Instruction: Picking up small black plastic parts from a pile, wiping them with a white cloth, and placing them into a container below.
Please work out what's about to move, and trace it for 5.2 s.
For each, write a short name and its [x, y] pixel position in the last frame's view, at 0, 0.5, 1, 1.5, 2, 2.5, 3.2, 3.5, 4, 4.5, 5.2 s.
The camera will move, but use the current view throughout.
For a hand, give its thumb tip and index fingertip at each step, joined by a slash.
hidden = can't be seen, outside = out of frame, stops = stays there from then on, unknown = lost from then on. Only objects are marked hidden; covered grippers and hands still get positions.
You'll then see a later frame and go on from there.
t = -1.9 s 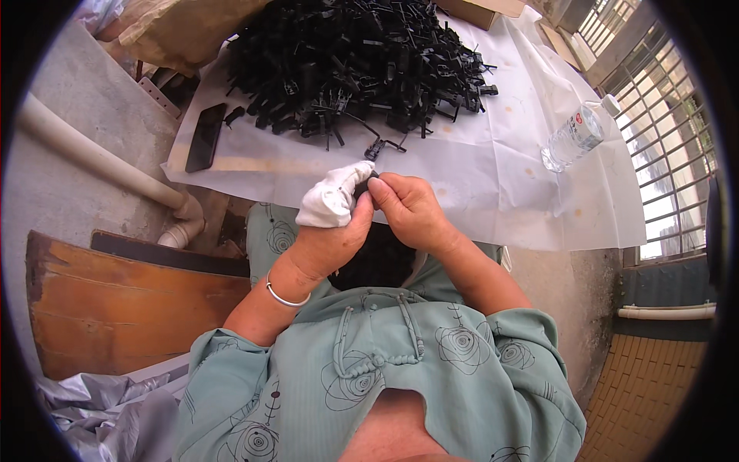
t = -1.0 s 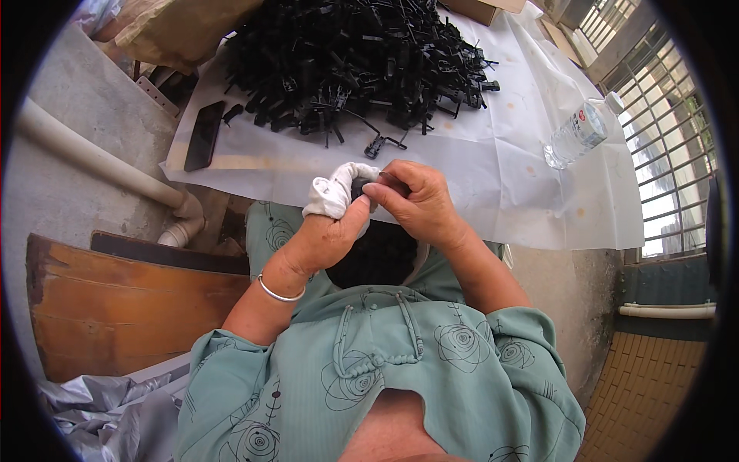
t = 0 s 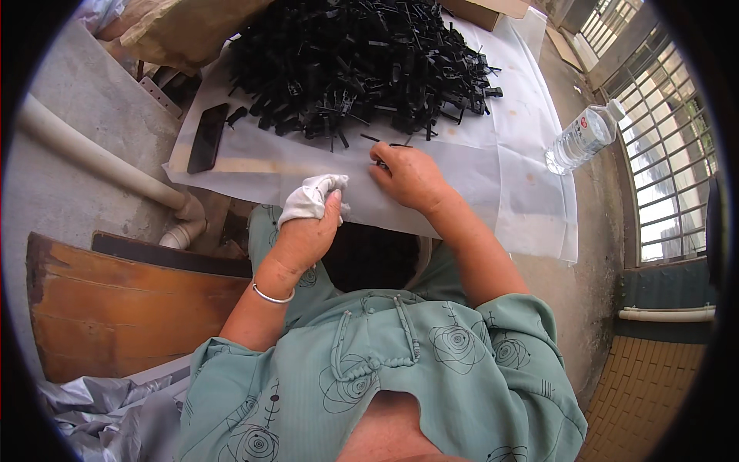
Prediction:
black plastic part: [380, 163] [368, 193] [363, 187] [349, 181] [361, 193] [364, 215] hidden hidden hidden hidden hidden
black plastic part: hidden hidden hidden hidden hidden hidden [372, 180] [373, 184] [378, 185] [365, 191] [359, 191]
left hand: [341, 193]/[342, 177] [360, 190]/[369, 179] [366, 203]/[366, 180] [355, 192]/[354, 168] [367, 206]/[376, 184] [361, 216]/[366, 190] [369, 185]/[370, 170] [374, 193]/[380, 179] [372, 195]/[379, 183] [369, 201]/[367, 177] [366, 203]/[372, 176]
right hand: [370, 169]/[372, 155] [377, 195]/[374, 179] [371, 192]/[382, 202] [377, 196]/[380, 204] [376, 195]/[385, 201] [380, 188]/[387, 194] [377, 205]/[383, 200] [370, 199]/[385, 191] [368, 197]/[387, 193] [372, 191]/[382, 207] [371, 200]/[377, 195]

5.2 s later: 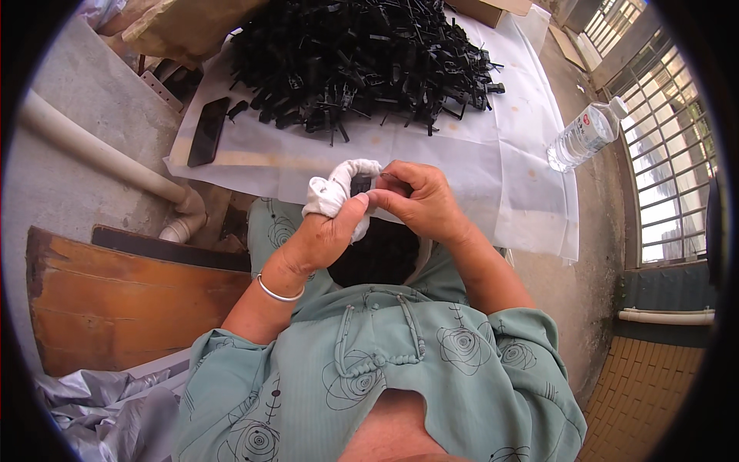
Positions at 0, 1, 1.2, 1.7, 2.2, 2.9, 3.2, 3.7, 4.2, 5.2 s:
black plastic part: hidden [367, 110] [392, 140] [423, 171] [382, 190] [385, 208] [375, 188] [378, 197] [374, 194] hidden
left hand: [367, 196]/[374, 170] [314, 126]/[318, 108] [343, 92]/[366, 57] [372, 125]/[398, 101] [394, 189]/[392, 177] [383, 206]/[386, 182] [376, 204]/[378, 177] [381, 211]/[381, 179] [375, 199]/[386, 175] [381, 193]/[387, 174]
right hand: [372, 193]/[379, 189] [376, 128]/[383, 125] [406, 159]/[414, 161] [443, 189]/[452, 189] [397, 204]/[406, 201] [386, 190]/[400, 203] [391, 198]/[396, 209] [382, 195]/[383, 211] [393, 211]/[398, 208] [433, 164]/[443, 153]

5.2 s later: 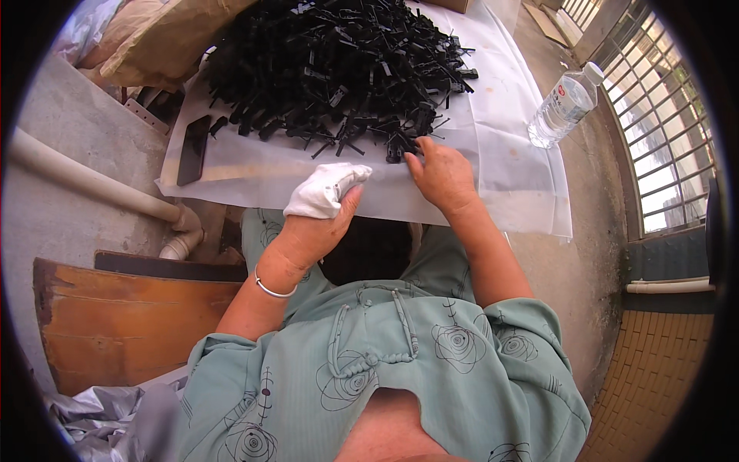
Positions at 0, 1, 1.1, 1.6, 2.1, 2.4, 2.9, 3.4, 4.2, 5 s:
black plastic part: [410, 146] [365, 180] [363, 186] [354, 179] [356, 190] [357, 192] [356, 199] [362, 203] hidden hidden
left hand: [359, 191]/[364, 172] [366, 194]/[366, 174] [364, 196]/[364, 171] [362, 190]/[357, 162] [362, 197]/[370, 178] [360, 210]/[373, 192] [361, 211]/[364, 190] [369, 212]/[372, 189] [350, 164]/[361, 157] [370, 197]/[369, 174]
right hand: [413, 156]/[423, 144] [374, 187]/[382, 197] [371, 187]/[377, 203] [380, 180]/[381, 187] [370, 195]/[379, 197] [366, 191]/[376, 198] [361, 203]/[367, 214] [367, 203]/[375, 217] [386, 202]/[387, 198] [375, 189]/[381, 198]

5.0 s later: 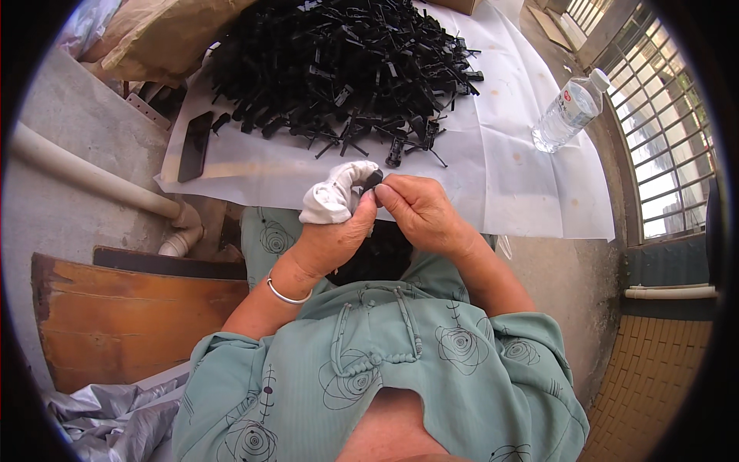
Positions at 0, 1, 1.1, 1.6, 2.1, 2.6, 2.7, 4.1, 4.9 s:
black plastic part: [371, 181] [354, 177] [354, 177] [366, 188] [364, 192] hidden hidden hidden hidden
black plastic part: [428, 136] [428, 136] [428, 136] [428, 136] [428, 136] [419, 142] [381, 166] [353, 177] [363, 191]
left hand: [373, 198]/[372, 175] [363, 192]/[358, 168] [360, 189]/[358, 167] [374, 199]/[382, 179] [370, 208]/[376, 183] [383, 190]/[381, 160] [386, 181]/[378, 152] [358, 181]/[366, 161] [367, 205]/[374, 186]
right hand: [379, 190]/[384, 199] [379, 193]/[382, 192] [380, 197]/[383, 193] [376, 197]/[385, 200] [371, 197]/[381, 212] [433, 172]/[440, 171] [407, 196]/[412, 193] [387, 195]/[389, 186] [374, 194]/[379, 211]

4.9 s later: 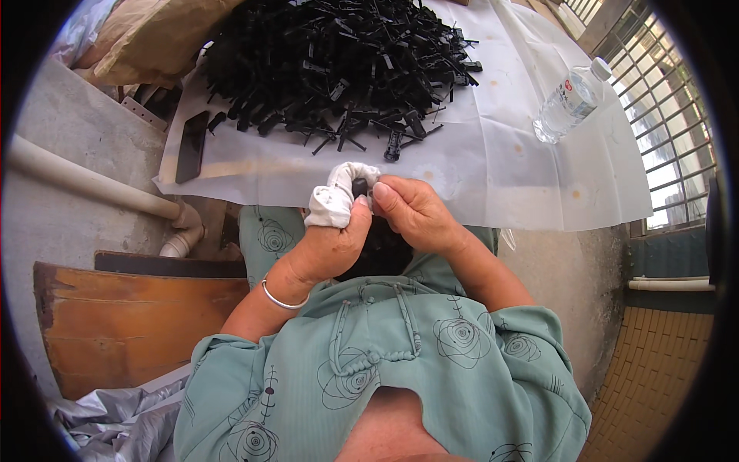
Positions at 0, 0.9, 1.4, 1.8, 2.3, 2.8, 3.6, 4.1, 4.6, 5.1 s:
black plastic part: [394, 146] [399, 178] [375, 172] [369, 178] [373, 184] [349, 166] [362, 182] hidden hidden hidden
black plastic part: [415, 124] [415, 124] [415, 124] [415, 124] [415, 124] [415, 124] [415, 124] [413, 116] [375, 181] [375, 197]
left hand: [366, 201]/[372, 181] [350, 169]/[358, 144] [372, 185]/[375, 164] [370, 193]/[371, 169] [372, 192]/[375, 164] [357, 176]/[359, 156] [366, 194]/[373, 173] [352, 183]/[354, 158] [369, 182]/[369, 165] [373, 193]/[377, 175]
right hand: [373, 190]/[378, 206] [403, 193]/[415, 178] [363, 207]/[375, 193] [378, 180]/[388, 194] [377, 185]/[376, 204] [379, 184]/[379, 186] [369, 188]/[378, 197] [414, 127]/[426, 116] [374, 189]/[389, 189] [370, 176]/[390, 183]

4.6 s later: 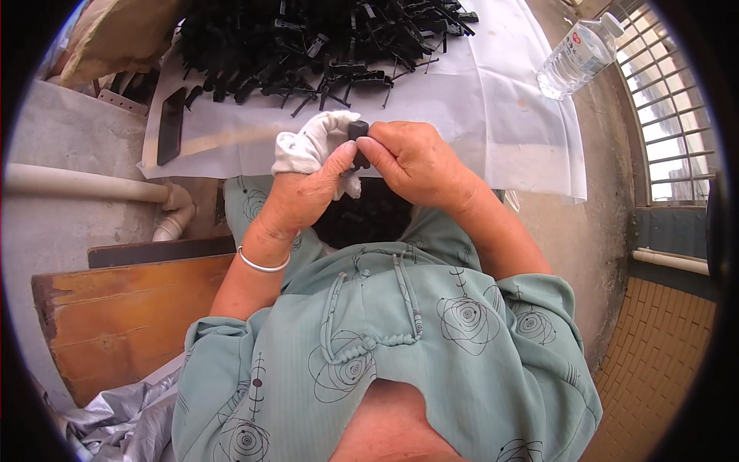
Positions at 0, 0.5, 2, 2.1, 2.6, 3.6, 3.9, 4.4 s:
black plastic part: [358, 139] [358, 157] [328, 140] [334, 141] hidden hidden hidden hidden
black plastic part: hidden hidden [368, 78] [368, 78] [365, 89] [361, 91] [352, 96] [351, 103]
left hand: [354, 141]/[354, 123] [359, 153]/[363, 133] [342, 152]/[350, 130] [346, 153]/[349, 130] [329, 137]/[335, 112] [362, 108]/[365, 87] [354, 115]/[353, 90] [355, 123]/[348, 92]
right hand: [361, 149]/[378, 147] [355, 134]/[379, 141] [353, 144]/[363, 151] [347, 145]/[358, 156] [381, 96]/[390, 82] [363, 96]/[378, 102] [362, 104]/[373, 118] [359, 110]/[367, 126]

